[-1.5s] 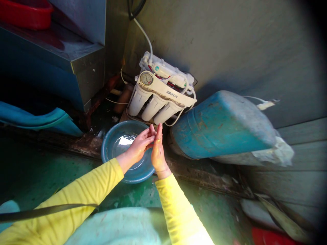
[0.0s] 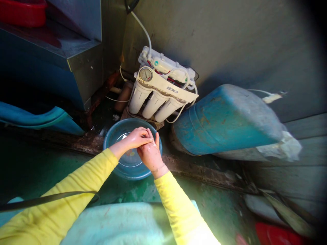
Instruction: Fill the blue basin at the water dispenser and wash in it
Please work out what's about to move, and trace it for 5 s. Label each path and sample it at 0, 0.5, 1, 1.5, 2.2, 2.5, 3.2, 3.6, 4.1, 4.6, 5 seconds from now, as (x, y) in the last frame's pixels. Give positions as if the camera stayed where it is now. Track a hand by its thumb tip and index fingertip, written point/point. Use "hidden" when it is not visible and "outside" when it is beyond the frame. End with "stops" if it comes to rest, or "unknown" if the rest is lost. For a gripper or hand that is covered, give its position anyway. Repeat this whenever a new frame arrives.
left hand: (152, 140)/(149, 142) (150, 140)/(149, 143) (148, 138)/(147, 142) (142, 124)/(142, 128) (151, 145)/(150, 145) (152, 143)/(152, 144) (153, 138)/(150, 139) (157, 139)/(151, 146) (159, 155)/(158, 156) (156, 153)/(162, 155) (159, 152)/(158, 154)
right hand: (138, 147)/(136, 136) (138, 147)/(137, 136) (137, 148)/(135, 140) (135, 149)/(133, 145) (144, 156)/(141, 155) (146, 156)/(143, 154) (149, 157)/(147, 155) (150, 160)/(148, 159) (158, 164)/(154, 166) unknown

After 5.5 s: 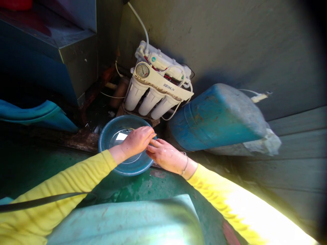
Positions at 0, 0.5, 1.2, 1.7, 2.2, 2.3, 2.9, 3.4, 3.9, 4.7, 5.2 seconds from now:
left hand: (153, 134)/(152, 137) (153, 139)/(154, 138) (148, 119)/(142, 130) (150, 123)/(146, 129) (151, 121)/(150, 134) (155, 126)/(152, 137) (157, 134)/(152, 138) (155, 131)/(153, 137) (159, 134)/(152, 138) (158, 134)/(151, 138) (154, 134)/(152, 138)
right hand: (151, 157)/(149, 155) (150, 156)/(146, 154) (144, 152)/(139, 147) (146, 151)/(141, 148) (170, 139)/(172, 118) (169, 139)/(171, 119) (160, 139)/(165, 121) (161, 134)/(172, 121) (157, 141)/(162, 122) (156, 141)/(163, 122) (168, 135)/(168, 121)

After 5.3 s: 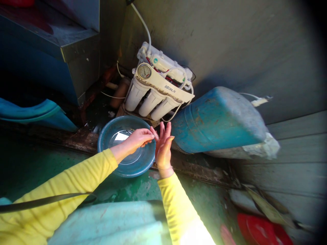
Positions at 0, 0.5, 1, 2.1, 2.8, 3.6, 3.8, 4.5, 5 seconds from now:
left hand: (155, 136)/(153, 140) (152, 127)/(149, 137) (153, 133)/(153, 137) (148, 128)/(152, 132) (153, 136)/(156, 139) (148, 126)/(153, 133) (148, 126)/(153, 134) (142, 122)/(150, 127) (145, 125)/(156, 128)
right hand: (173, 136)/(170, 123) (174, 136)/(170, 122) (172, 133)/(165, 122) (154, 134)/(150, 136) (154, 137)/(151, 139) (158, 132)/(151, 138) (154, 135)/(152, 140) (156, 135)/(153, 135) (157, 134)/(156, 128)

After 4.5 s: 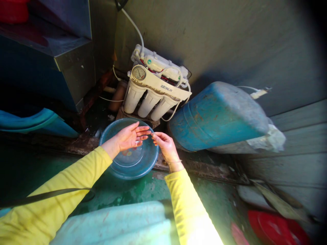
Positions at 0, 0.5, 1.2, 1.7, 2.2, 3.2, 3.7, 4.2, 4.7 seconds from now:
left hand: (139, 124)/(148, 128) (143, 127)/(154, 129) (142, 124)/(152, 125) (151, 132)/(157, 128) (146, 126)/(155, 125) (140, 122)/(151, 123) (140, 121)/(150, 123) (137, 119)/(148, 119) (150, 128)/(151, 121)
right hand: (154, 136)/(152, 136) (155, 134)/(153, 129) (159, 131)/(156, 127) (162, 131)/(157, 133) (167, 128)/(157, 129) (158, 133)/(156, 130) (160, 133)/(157, 134) (159, 132)/(157, 131) (157, 134)/(156, 135)

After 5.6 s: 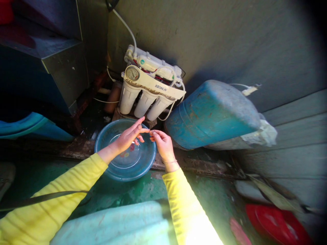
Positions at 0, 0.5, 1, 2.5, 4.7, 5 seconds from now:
left hand: (141, 125)/(143, 118) (149, 142)/(153, 126) (138, 125)/(144, 119) (109, 107)/(118, 107) (120, 125)/(128, 121) (121, 123)/(125, 117)
right hand: (153, 132)/(150, 132) (151, 134)/(149, 134) (151, 134)/(149, 134) (114, 164)/(116, 146) (121, 123)/(123, 120) (129, 120)/(131, 119)

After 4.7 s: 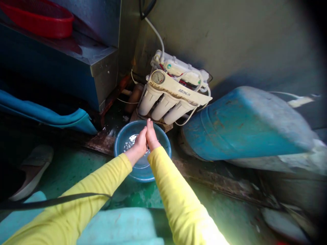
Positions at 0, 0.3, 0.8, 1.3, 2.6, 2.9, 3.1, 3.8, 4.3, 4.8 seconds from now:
left hand: (142, 126)/(150, 124) (144, 125)/(148, 119) (149, 127)/(153, 126) (152, 126)/(159, 125) (154, 128)/(161, 129) (150, 128)/(157, 127) (149, 127)/(154, 126) (152, 124)/(157, 120) (148, 122)/(155, 120) (150, 121)/(154, 119)
right hand: (144, 125)/(144, 121) (151, 122)/(151, 122) (160, 133)/(160, 127) (169, 131)/(165, 126) (170, 131)/(164, 133) (175, 128)/(161, 129) (172, 128)/(164, 127) (168, 132)/(165, 134) (167, 132)/(163, 135) (164, 134)/(163, 135)

